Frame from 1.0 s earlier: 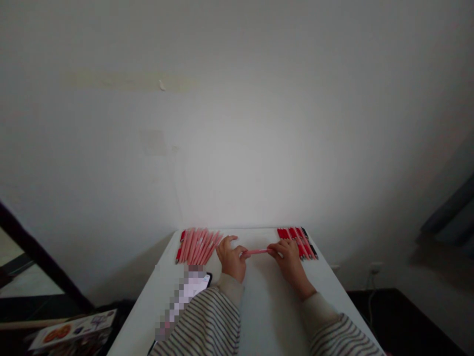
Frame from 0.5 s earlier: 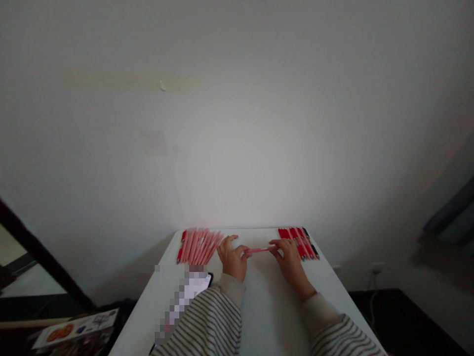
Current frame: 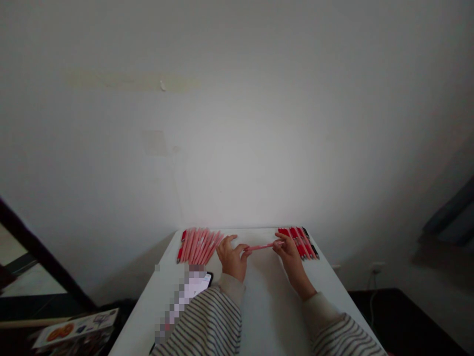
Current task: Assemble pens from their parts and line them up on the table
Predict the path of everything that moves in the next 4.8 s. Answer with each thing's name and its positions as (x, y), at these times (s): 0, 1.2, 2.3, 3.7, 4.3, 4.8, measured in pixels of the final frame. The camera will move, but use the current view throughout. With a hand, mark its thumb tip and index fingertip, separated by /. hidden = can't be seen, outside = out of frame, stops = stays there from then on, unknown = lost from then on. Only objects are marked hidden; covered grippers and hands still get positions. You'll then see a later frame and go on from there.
pink pen: (261, 247) (281, 252) (281, 252) (283, 242) (257, 252) (257, 250)
left hand: (248, 250)/(248, 248) (268, 275)/(262, 257) (268, 275)/(261, 257) (261, 262)/(256, 251) (247, 249)/(250, 248) (241, 247)/(245, 247)
right hand: (275, 243)/(276, 236) (298, 235)/(293, 247) (298, 236)/(293, 246) (282, 240)/(280, 232) (264, 255)/(258, 253) (271, 253)/(266, 249)

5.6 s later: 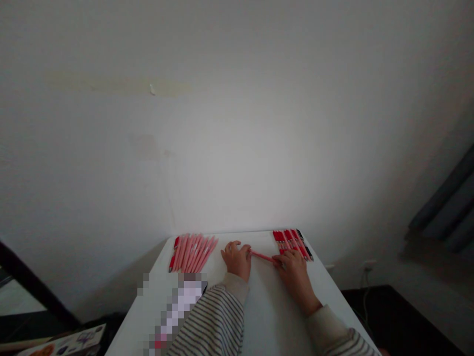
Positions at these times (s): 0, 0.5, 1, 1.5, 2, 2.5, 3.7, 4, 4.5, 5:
pink pen: (263, 257) (273, 249) (278, 243) (277, 243) (278, 243) (277, 243) (277, 250) stops
left hand: (249, 252)/(250, 248) (266, 241)/(265, 236) (271, 238)/(272, 235) (273, 238)/(273, 235) (273, 238)/(274, 235) (273, 238)/(273, 236) (242, 256)/(241, 248) (243, 257)/(242, 248) (241, 257)/(240, 249) (207, 259)/(209, 254)
right hand: (276, 262)/(272, 260) (281, 259)/(279, 258) (284, 252)/(284, 256) (285, 253)/(284, 256) (286, 252)/(284, 252) (286, 252)/(284, 252) (258, 255)/(250, 252) (259, 256)/(251, 252) (258, 255)/(250, 251) (231, 251)/(223, 248)

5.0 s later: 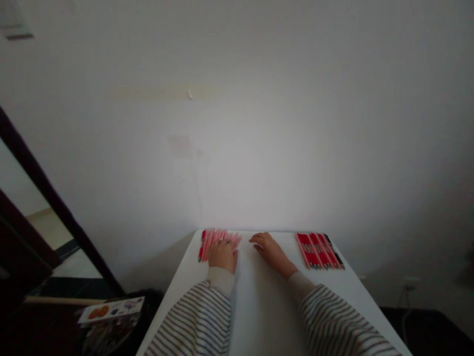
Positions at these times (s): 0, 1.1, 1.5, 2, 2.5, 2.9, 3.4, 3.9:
pink pen barrel: (235, 244) (236, 253) (251, 248) (281, 248) (280, 252) stops
left hand: (236, 251)/(236, 246) (230, 259)/(230, 258) (242, 247)/(243, 247) (268, 248)/(270, 246) (269, 253)/(271, 251) stops
right hand: (257, 246)/(249, 242) (242, 247)/(239, 247) (261, 245)/(257, 244) (291, 248)/(286, 246) (294, 254)/(289, 249) (295, 254)/(290, 252) stops

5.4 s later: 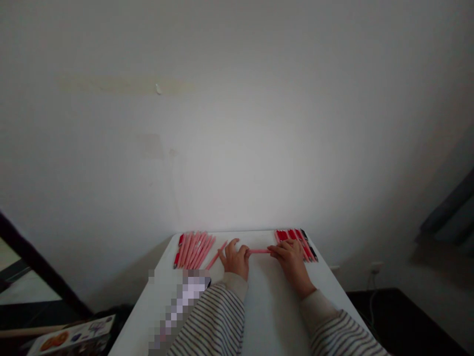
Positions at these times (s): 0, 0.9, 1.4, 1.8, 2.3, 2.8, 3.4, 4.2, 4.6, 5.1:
pink pen barrel: (259, 251) (261, 252) (262, 252) (262, 252) (270, 249) (277, 245) (276, 245) (269, 249) (264, 258) (264, 258)
pink pen half with white refill: hidden hidden hidden hidden (254, 252) (250, 247) (239, 250) (240, 244) hidden hidden
left hand: (247, 252)/(248, 252) (250, 250)/(249, 256) (252, 256)/(252, 253) (249, 252)/(250, 256) (245, 251)/(247, 255) (240, 249)/(242, 252) (236, 255)/(232, 254) (251, 257)/(248, 254) (254, 261)/(255, 258) (255, 262)/(256, 260)
right hand: (272, 252)/(268, 249) (274, 251)/(269, 248) (275, 250)/(271, 248) (276, 249)/(271, 247) (280, 248)/(275, 246) (283, 246)/(279, 243) (281, 246)/(278, 243) (275, 252)/(271, 247) (270, 259)/(265, 254) (271, 258)/(266, 254)

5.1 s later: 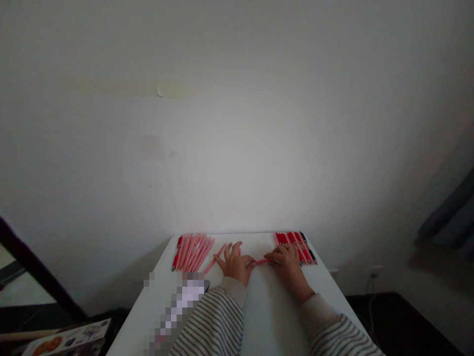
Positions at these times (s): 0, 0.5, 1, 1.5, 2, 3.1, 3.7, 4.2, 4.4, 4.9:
pink pen barrel: (263, 261) (269, 253) (270, 251) (268, 253) (269, 253) (267, 259) (271, 256) (271, 254) (271, 254) (270, 260)
right hand: (270, 261)/(264, 257) (275, 257)/(270, 251) (275, 255)/(271, 250) (274, 256)/(271, 251) (275, 256)/(271, 252) (274, 258)/(267, 254) (277, 256)/(273, 253) (277, 256)/(273, 252) (277, 256)/(272, 252) (275, 258)/(269, 257)

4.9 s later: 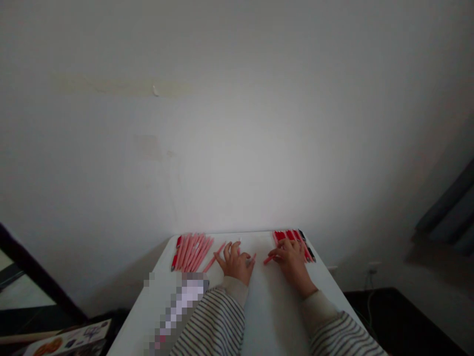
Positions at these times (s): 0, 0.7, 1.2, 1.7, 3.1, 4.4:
pink pen half with white refill: hidden hidden (239, 247) (239, 252) (239, 250) (250, 253)
left hand: (252, 259)/(251, 260) (255, 262)/(255, 262) (248, 263)/(249, 258) (241, 260)/(233, 253) (235, 258)/(234, 257) (241, 254)/(244, 251)

